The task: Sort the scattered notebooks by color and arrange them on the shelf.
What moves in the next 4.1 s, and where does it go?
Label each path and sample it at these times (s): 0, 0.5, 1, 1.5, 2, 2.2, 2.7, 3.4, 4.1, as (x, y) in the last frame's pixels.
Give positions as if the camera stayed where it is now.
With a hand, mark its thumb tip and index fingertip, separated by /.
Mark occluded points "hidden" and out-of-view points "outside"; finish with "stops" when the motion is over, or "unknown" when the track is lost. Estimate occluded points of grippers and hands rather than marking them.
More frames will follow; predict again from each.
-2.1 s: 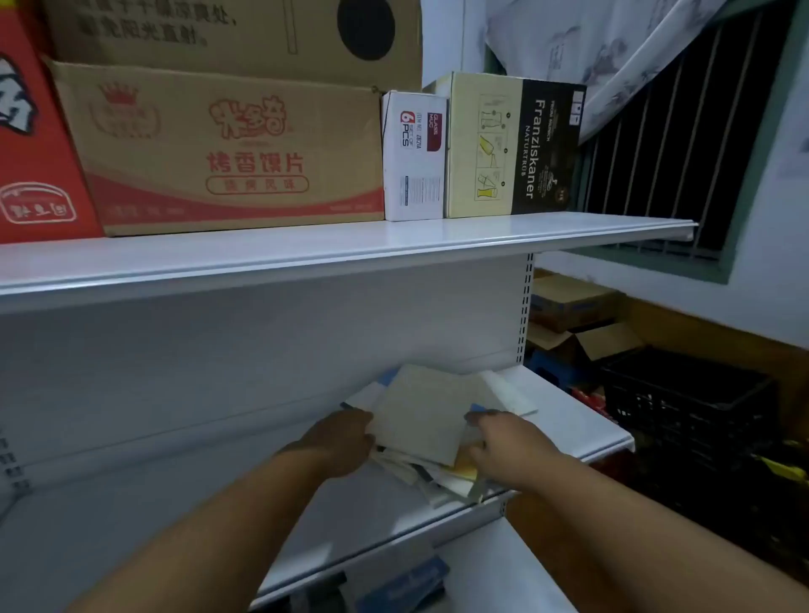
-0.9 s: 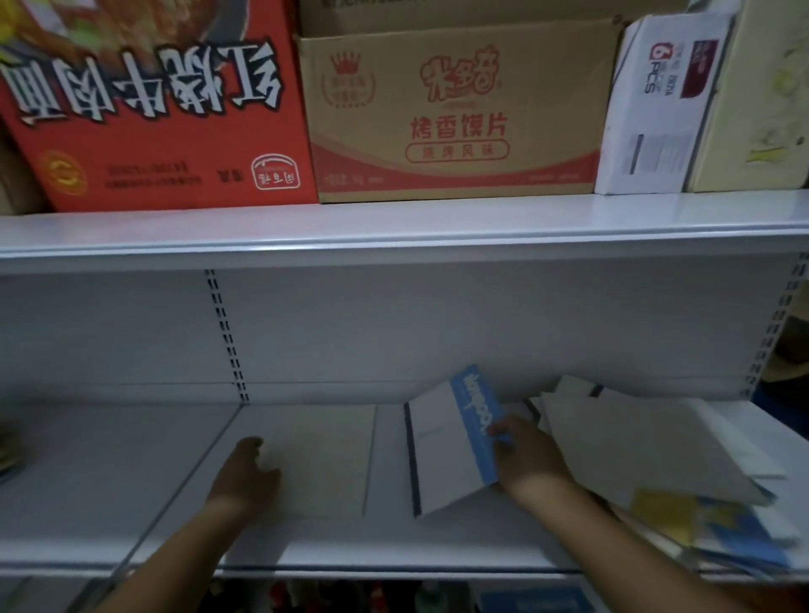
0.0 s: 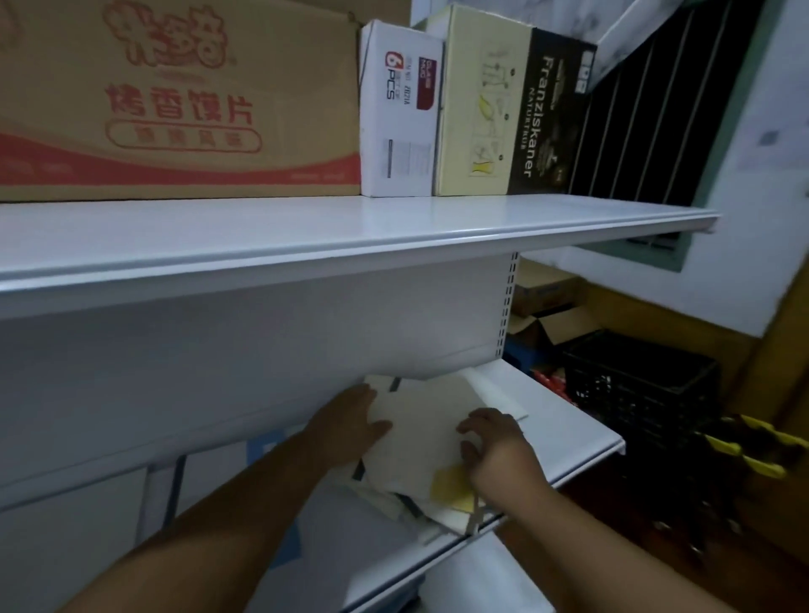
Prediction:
plain cream notebook: (423, 436) (360, 450) (5, 565) outside (21, 568) (21, 568) hidden hidden hidden
yellow-striped notebook: (453, 487) (445, 450) (387, 419) (218, 515) (217, 504) (217, 504) (217, 504) hidden hidden
plain cream notebook: hidden hidden hidden (406, 436) (404, 434) (388, 440) (2, 550) (66, 544) (66, 544)
blue-striped notebook: hidden hidden hidden (463, 453) (465, 451) (461, 458) (232, 479) (215, 542) (215, 542)
plain cream notebook: hidden hidden hidden hidden hidden hidden (433, 444) (433, 444) (193, 460)
yellow-striped notebook: hidden hidden hidden hidden hidden hidden (386, 405) (386, 405) (422, 450)
left hand: (391, 417)/(370, 381) (303, 427)/(304, 430) outside outside (382, 452)/(343, 431) (350, 450)/(334, 439) outside (365, 453)/(359, 433) (124, 502)/(118, 489)
right hand: (469, 464)/(459, 453) (447, 410)/(469, 390) (427, 394)/(420, 363) (254, 475)/(262, 447) (470, 436)/(472, 411) (446, 454)/(472, 434) (317, 473)/(323, 473) (449, 447)/(440, 451) (440, 452)/(477, 427)

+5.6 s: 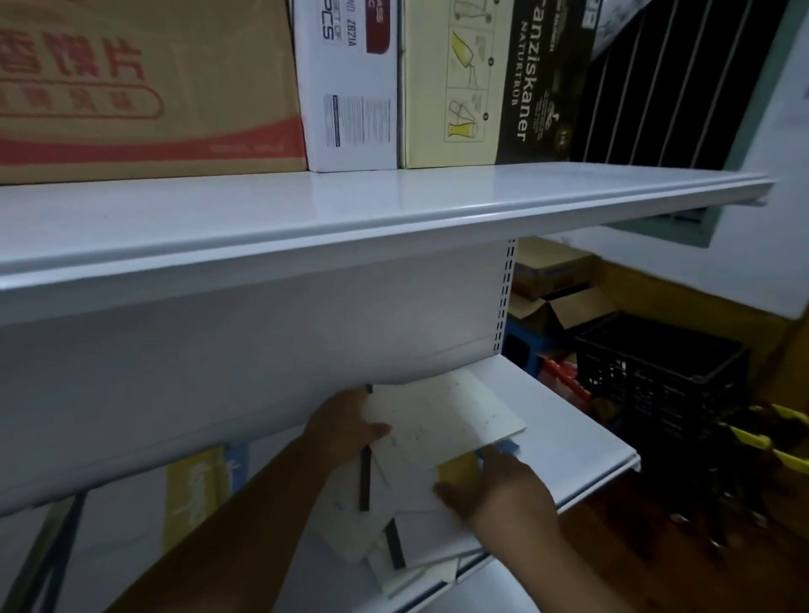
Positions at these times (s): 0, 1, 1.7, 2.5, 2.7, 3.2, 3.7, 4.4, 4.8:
plain cream notebook: (442, 415) outside outside hidden hidden hidden hidden hidden hidden
yellow-striped notebook: (423, 480) (123, 577) (123, 577) hidden hidden hidden hidden hidden hidden
plain cream notebook: hidden (348, 480) (358, 492) outside outside outside hidden hidden hidden
blue-striped notebook: hidden (438, 509) (460, 493) outside outside outside outside hidden hidden
plain cream notebook: hidden hidden hidden (356, 492) (356, 492) (377, 513) outside outside outside
blue-striped notebook: hidden hidden hidden (484, 485) (484, 485) (478, 486) (139, 539) (136, 561) (136, 561)
plain cream notebook: hidden hidden hidden hidden hidden hidden (394, 513) (431, 496) (341, 486)
left hand: (395, 425)/(368, 384) outside (317, 511)/(301, 491) outside (203, 511)/(204, 486) (332, 506)/(327, 487) outside (386, 480)/(364, 444) (309, 488)/(294, 484)
right hand: (439, 479)/(472, 453) (204, 547)/(235, 515) (492, 498)/(507, 487) (252, 545)/(272, 521) (388, 501)/(410, 476) (507, 505)/(509, 502) (198, 545)/(212, 540) (488, 515)/(494, 487) (439, 513)/(483, 484)

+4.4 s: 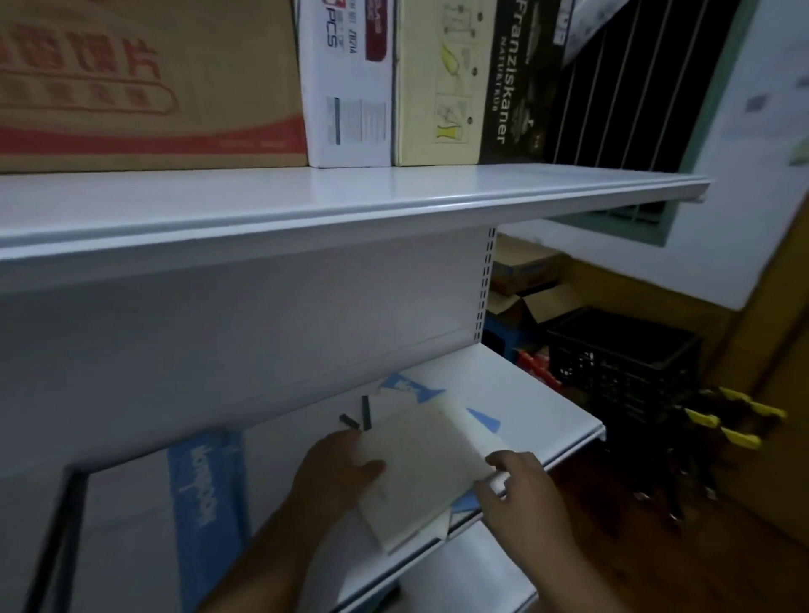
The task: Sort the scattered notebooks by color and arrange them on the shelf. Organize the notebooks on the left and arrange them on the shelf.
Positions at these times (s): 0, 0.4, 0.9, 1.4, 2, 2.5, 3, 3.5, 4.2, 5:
plain cream notebook: (423, 468) (339, 462) outside (5, 569) (5, 569) hidden hidden hidden hidden hidden
blue-striped notebook: hidden (432, 452) (419, 451) (180, 489) (182, 523) hidden hidden hidden hidden hidden
plain cream notebook: hidden hidden hidden (380, 476) (405, 463) (149, 471) outside outside stops
blue-striped notebook: hidden hidden hidden (473, 435) (473, 435) (410, 441) (204, 510) (220, 477) stops
left hand: (383, 453)/(359, 423) (313, 461)/(299, 457) outside outside (382, 488)/(336, 454) (81, 542)/(61, 521) outside outside unknown
right hand: (476, 478)/(480, 455) (432, 478)/(470, 453) (464, 492)/(486, 520) (229, 496)/(233, 529) (488, 461)/(496, 433) (437, 445)/(451, 442) (227, 525)/(245, 521) outside unknown

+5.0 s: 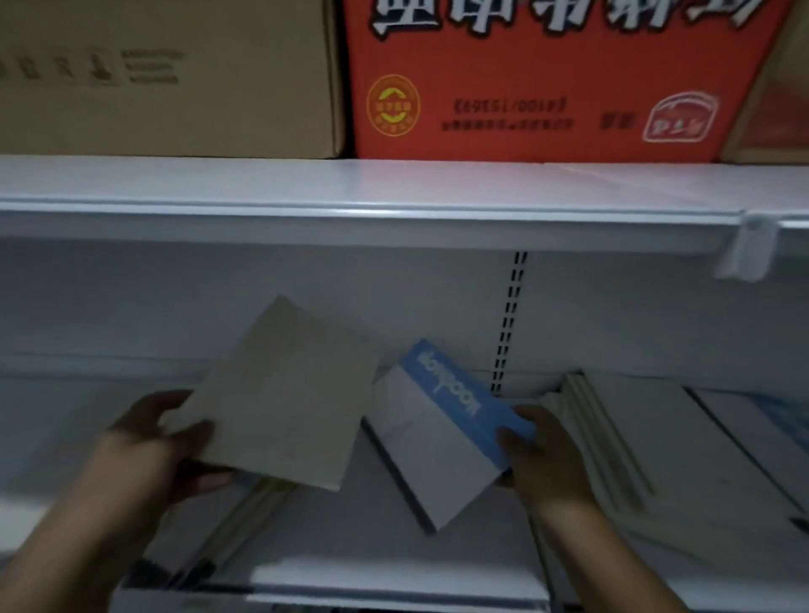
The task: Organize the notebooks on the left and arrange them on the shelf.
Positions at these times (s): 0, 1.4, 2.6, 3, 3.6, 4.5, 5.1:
plain cream notebook: (281, 394) (409, 453) hidden hidden hidden hidden hidden
blue-striped notebook: (442, 432) (521, 464) hidden hidden hidden hidden hidden
plain cream notebook: hidden (177, 447) (398, 417) (386, 448) (386, 448) hidden hidden
blue-striped notebook: hidden (258, 460) (505, 425) (476, 453) (476, 453) hidden hidden
plain cream notebook: hidden hidden (123, 466) (123, 466) (112, 498) (389, 450) (389, 450)
yellow-striped notebook: hidden hidden (231, 471) (236, 470) (243, 470) (515, 453) (515, 453)
plain cream notebook: hidden hidden hidden hidden hidden (179, 460) (108, 511)
left hand: (209, 427)/(207, 403) (86, 527)/(114, 492) (355, 456)/(364, 429) (250, 440)/(244, 409) (14, 538)/(8, 524) (178, 449)/(161, 437) (35, 548)/(6, 519)
right hand: (492, 429)/(496, 424) (251, 463)/(290, 460) (551, 470)/(554, 460) (466, 443)/(468, 433) (260, 471)/(274, 469) (397, 447)/(406, 445) (246, 477)/(252, 453)

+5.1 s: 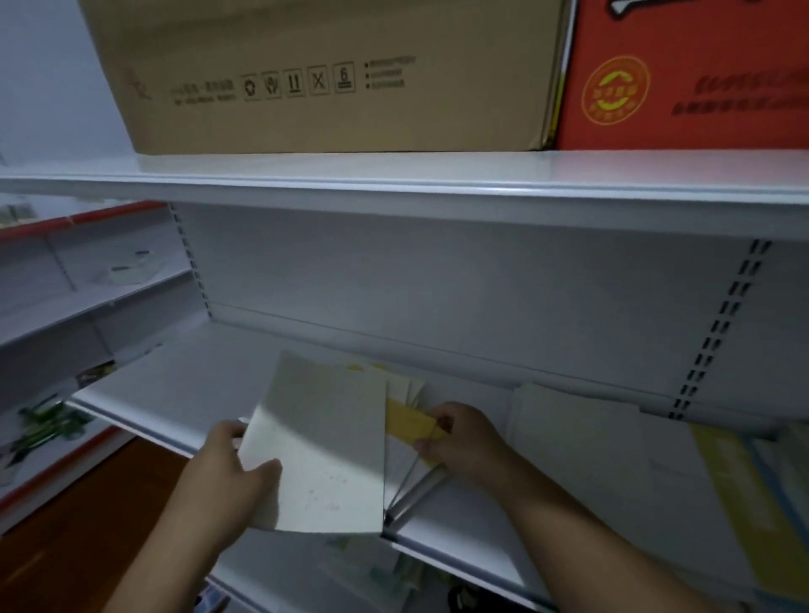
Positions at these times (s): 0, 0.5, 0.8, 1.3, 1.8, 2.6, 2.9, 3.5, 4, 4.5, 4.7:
plain cream notebook: (322, 445) (553, 419) (572, 452) (572, 452) hidden hidden hidden hidden hidden hidden hidden
yellow-striped notebook: (404, 436) (710, 462) (724, 494) (724, 494) (724, 494) hidden hidden hidden hidden hidden hidden
plain cream notebook: hidden (349, 428) (349, 428) (334, 446) (491, 418) (570, 454) (570, 454) hidden hidden hidden hidden
yellow-striped notebook: hidden (424, 433) (424, 433) (411, 436) (615, 435) (723, 488) (723, 488) hidden hidden hidden hidden
plain cream notebook: hidden hidden hidden hidden (327, 425) (351, 424) (311, 450) (571, 450) (575, 444) (575, 444) hidden
yellow-striped notebook: hidden hidden hidden hidden hidden (412, 447) (388, 418) (733, 482) (731, 491) stops
plain cream notebook: hidden hidden hidden hidden hidden hidden hidden (357, 425) (357, 425) (342, 451) (440, 411)
yellow-striped notebook: hidden hidden hidden hidden hidden hidden hidden (427, 443) (427, 443) (417, 429) (544, 409)
left hand: (277, 460)/(257, 431) (502, 440)/(493, 414) (523, 439)/(504, 397) (303, 475)/(274, 454) (452, 438)/(436, 414) (317, 448)/(289, 472) (278, 472)/(258, 452) (512, 459)/(506, 422) (349, 456)/(323, 465) (301, 480)/(291, 451) (399, 439)/(384, 406)
right hand: (413, 447)/(417, 426) (791, 550)/outside (785, 538)/(807, 530) (388, 461)/(414, 426) (637, 450)/(640, 450) (431, 439)/(442, 426) (411, 445)/(415, 438) (803, 545)/outside (476, 439)/(478, 417) (436, 438)/(439, 428) (574, 437)/(567, 421)

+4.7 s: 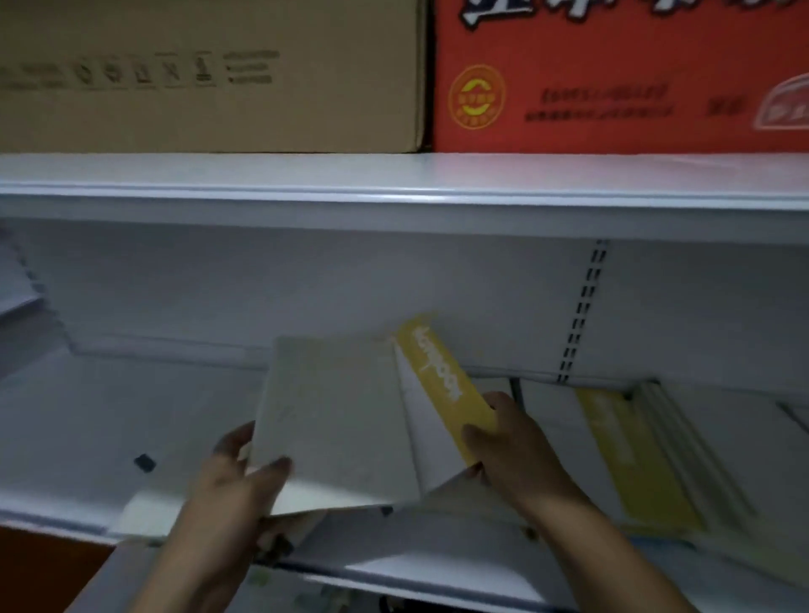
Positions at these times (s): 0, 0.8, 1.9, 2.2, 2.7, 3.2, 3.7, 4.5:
plain cream notebook: (335, 423) (467, 429) hidden hidden hidden hidden hidden hidden
yellow-striped notebook: (440, 404) (602, 456) hidden hidden hidden hidden hidden hidden
plain cream notebook: hidden (237, 457) (424, 406) (464, 436) (464, 436) hidden hidden hidden
yellow-striped notebook: hidden (316, 459) (548, 413) (579, 446) (579, 446) (579, 446) hidden hidden
plain cream notebook: hidden hidden (232, 465) (232, 465) (208, 504) (277, 435) (450, 435) (450, 435)
yellow-striped notebook: hidden hidden hidden hidden (303, 458) (393, 402) (582, 447) (583, 451)
plain cream notebook: hidden hidden hidden hidden hidden hidden (222, 464) (168, 517)
left hand: (294, 460)/(277, 427) (220, 497)/(194, 513) (397, 460)/(373, 423) (405, 453)/(368, 404) (201, 534)/(152, 536) (237, 455)/(217, 426) (381, 442)/(351, 412) (135, 579)/(140, 549)
right hand: (469, 426)/(462, 412) (355, 453)/(357, 431) (604, 442)/(600, 431) (603, 469)/(623, 436) (300, 504)/(329, 435) (423, 402)/(422, 390) (606, 463)/(617, 442) (277, 517)/(314, 434)

